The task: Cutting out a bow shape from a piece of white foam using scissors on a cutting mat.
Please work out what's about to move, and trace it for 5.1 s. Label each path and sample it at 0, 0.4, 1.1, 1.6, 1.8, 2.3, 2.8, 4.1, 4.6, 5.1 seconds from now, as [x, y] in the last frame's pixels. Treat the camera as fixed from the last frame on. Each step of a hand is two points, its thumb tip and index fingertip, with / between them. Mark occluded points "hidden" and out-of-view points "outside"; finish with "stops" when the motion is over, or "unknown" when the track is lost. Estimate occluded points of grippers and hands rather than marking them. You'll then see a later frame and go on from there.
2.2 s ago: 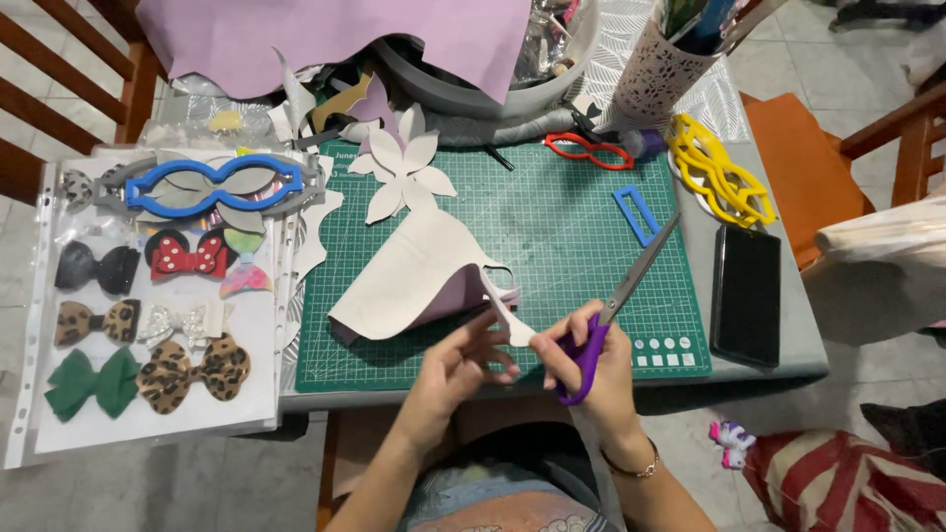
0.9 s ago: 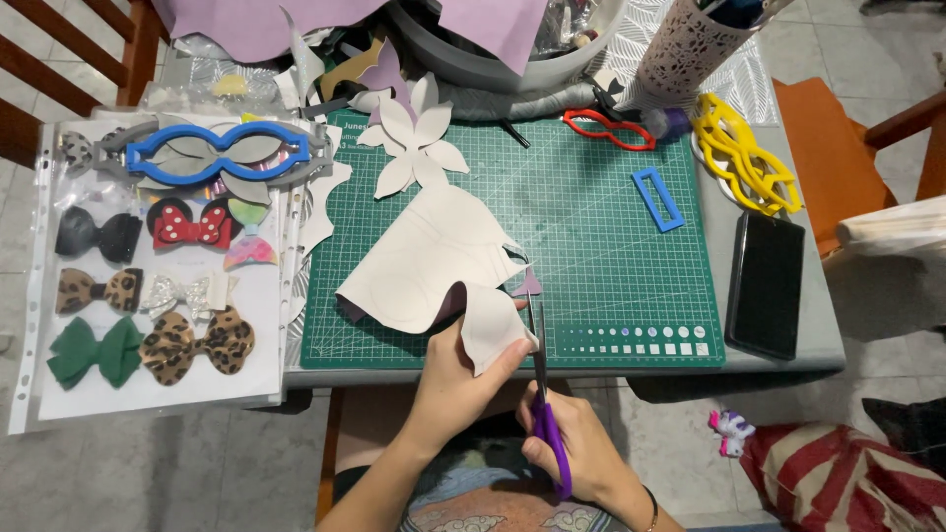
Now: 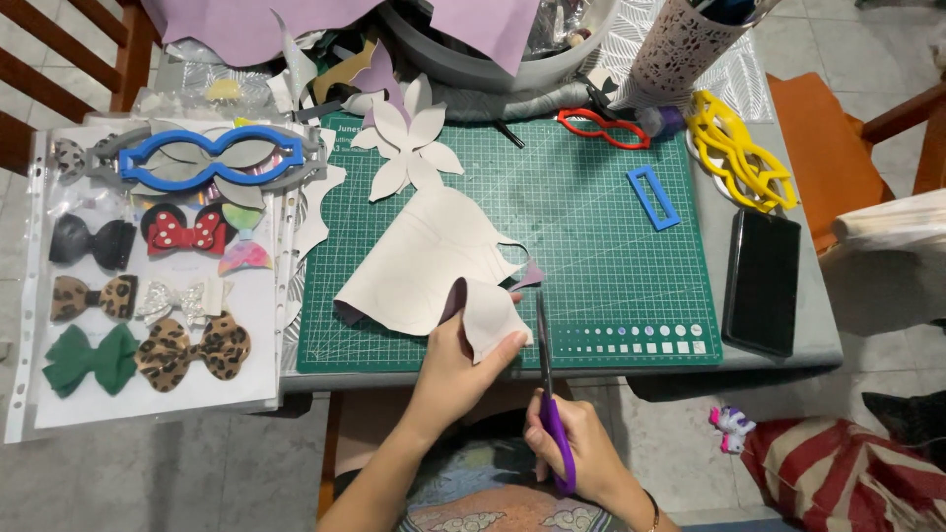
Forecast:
purple-handled scissors: [548, 392] [623, 352] [639, 302] [628, 317] [605, 309] [560, 392] [549, 368] [574, 246] [654, 255] [579, 446]
white and lilac foam sheet: [432, 269] [421, 255] [435, 276] [484, 229] [504, 246] [488, 257] [453, 273] [434, 246] [489, 275] [492, 295]
left hand: [522, 335]/[519, 298] [485, 284]/[485, 265] [535, 337]/[527, 353] [472, 329]/[480, 339] [474, 307]/[499, 334] [446, 333]/[455, 338] [414, 372]/[430, 371] [377, 183]/[418, 193] [485, 269]/[494, 270] [495, 339]/[495, 347]
right hand: [524, 427]/[537, 436] [601, 383]/[597, 400] [581, 338]/[598, 349] [548, 348]/[569, 258] [534, 336]/[554, 262] [563, 456]/[545, 431] [571, 416]/[599, 391] [526, 277]/[516, 260] [587, 304]/[632, 287] [593, 499]/[583, 497]

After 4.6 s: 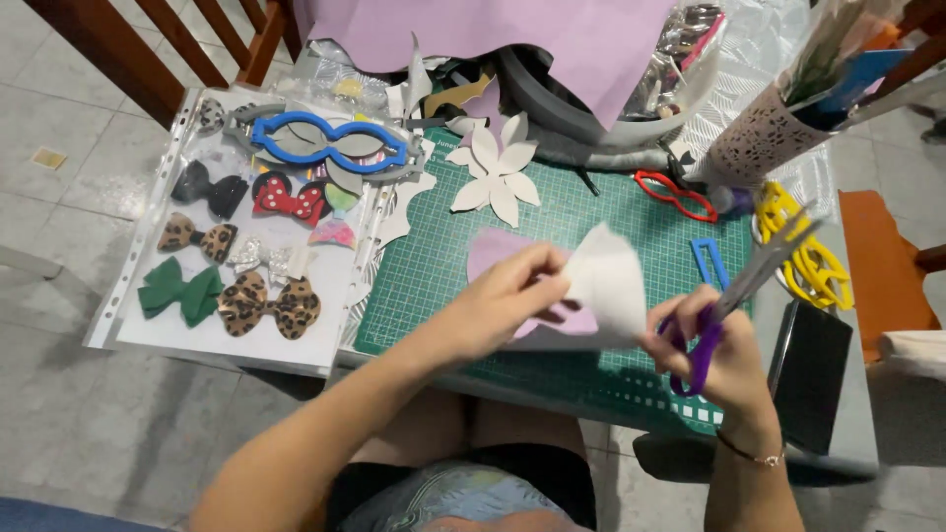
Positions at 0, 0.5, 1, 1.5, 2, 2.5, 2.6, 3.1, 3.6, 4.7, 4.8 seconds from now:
purple-handled scissors: [720, 310] [613, 474] [594, 471] [566, 452] [551, 448] stops
white and lilac foam sheet: [569, 291] [552, 315] stops
left hand: [569, 285]/[572, 289] [546, 356]/[542, 364] [537, 362]/[535, 372] [542, 390]/[536, 392] [536, 395]/[534, 395] [536, 395]/[534, 397] [536, 396]/[533, 398] [531, 395]/[526, 397] [531, 397]/[526, 399] stops
right hand: [644, 342]/[691, 335] [625, 523]/[604, 527] [591, 525]/[596, 519] [551, 493]/[556, 492] [534, 488]/[543, 482] [529, 482]/[539, 478] [528, 482]/[538, 478] [531, 490]/[539, 479] [534, 491]/[540, 476] [531, 489]/[544, 485] [531, 489]/[544, 487]

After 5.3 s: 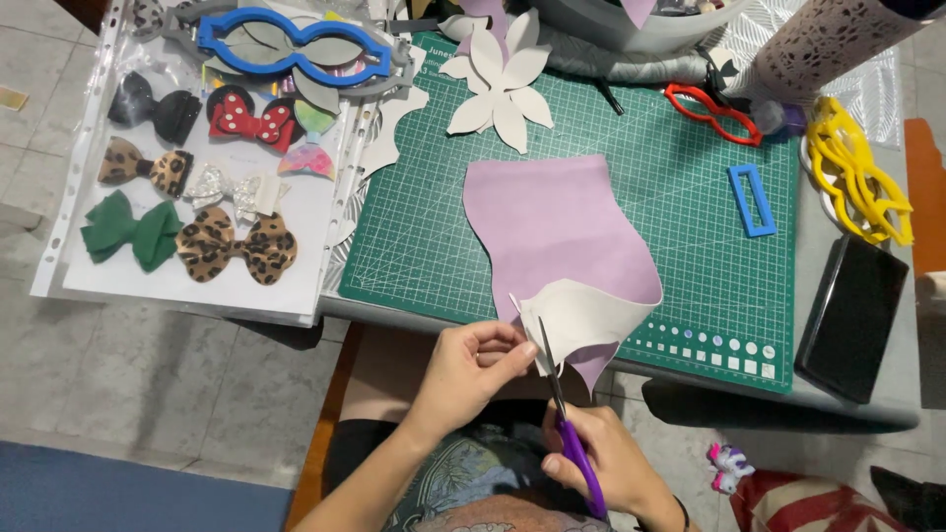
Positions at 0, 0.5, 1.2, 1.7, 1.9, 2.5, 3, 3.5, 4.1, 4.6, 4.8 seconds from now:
purple-handled scissors: [562, 412] [563, 413] [561, 411] [561, 408] [560, 408] [557, 406] [559, 403] [556, 394] [589, 329] [655, 428] [683, 432]
small white foam strip: hidden hidden hidden hidden hidden hidden [541, 374] [540, 372] [527, 322] [675, 358] [716, 367]
left hand: [536, 349]/[531, 355] [538, 355]/[533, 361] [530, 345]/[529, 343] [534, 350]/[531, 352] [533, 350]/[529, 352] [530, 349]/[530, 343] [531, 347]/[528, 351] [533, 349]/[529, 353] [507, 307]/[506, 301] [662, 353]/[648, 363] [688, 362]/[671, 371]
right hand: [538, 462]/[557, 450] [538, 458]/[555, 448] [536, 461]/[557, 451] [543, 462]/[559, 448] [538, 461]/[560, 451] [540, 461]/[557, 448] [535, 453]/[561, 444] [532, 442]/[554, 433] [600, 366]/[578, 381] [636, 490]/[625, 464] [664, 487]/[645, 463]

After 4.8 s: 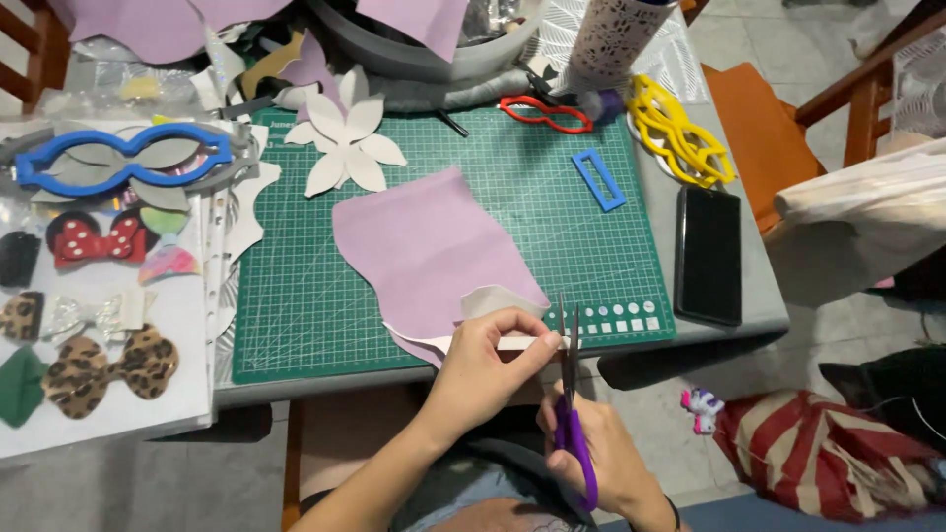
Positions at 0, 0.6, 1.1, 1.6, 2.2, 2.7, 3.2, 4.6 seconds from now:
purple-handled scissors: [569, 400] [597, 393] [604, 375] [785, 414] [684, 366] [614, 360] [602, 282] [565, 337]
white and lilac foam sheet: [436, 263] [436, 263] [436, 263] [436, 263] [436, 263] [438, 249] [440, 231] [418, 290]
small white foam strip: [534, 343] [572, 331] [574, 310] [639, 361] [286, 89] stops
left hand: [555, 338]/[546, 350] [590, 327]/[580, 339] [589, 310]/[579, 318] [651, 363]/[639, 370] [385, 118]/[358, 93] [511, 333]/[487, 324] [533, 249]/[533, 233] [556, 285]/[550, 327]
right hand: [551, 458]/[554, 439] [578, 431]/[580, 428] [587, 398]/[585, 418] [803, 484]/[732, 459] [664, 404]/[647, 406] [570, 393]/[586, 393] [529, 315]/[539, 296] [537, 393]/[539, 374]

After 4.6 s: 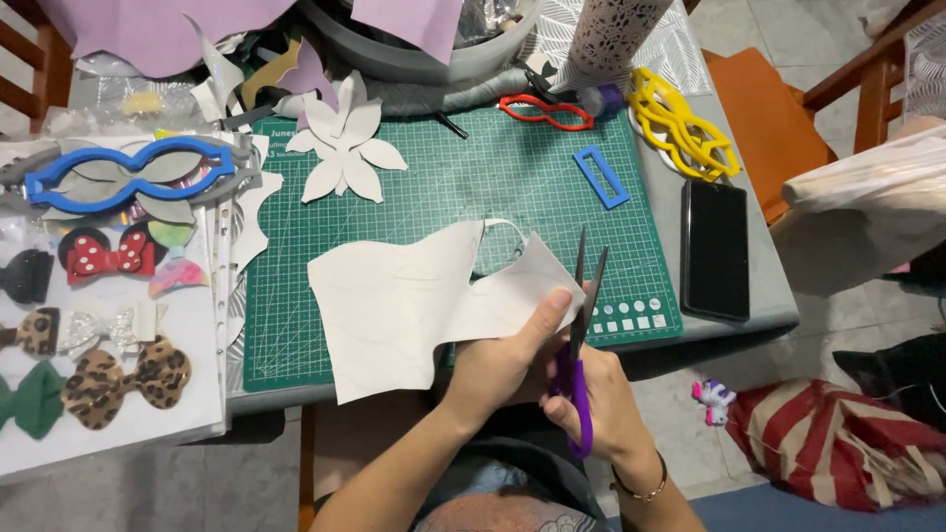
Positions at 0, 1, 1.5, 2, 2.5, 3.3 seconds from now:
purple-handled scissors: [575, 346] [608, 350] [711, 368] [638, 367] [546, 380] [532, 364]
white and lilac foam sheet: [429, 303] [423, 304] [451, 265] [460, 251] [437, 244] [429, 248]
left hand: [564, 296]/[560, 337] [549, 275]/[546, 240] [612, 239]/[623, 251] [547, 321]/[543, 290] [508, 327]/[492, 275] [506, 331]/[492, 279]
right hand: [549, 403]/[551, 382] [607, 387]/[581, 393] [717, 413]/[669, 404] [594, 402]/[606, 405] [530, 439]/[547, 420] [518, 425]/[522, 399]

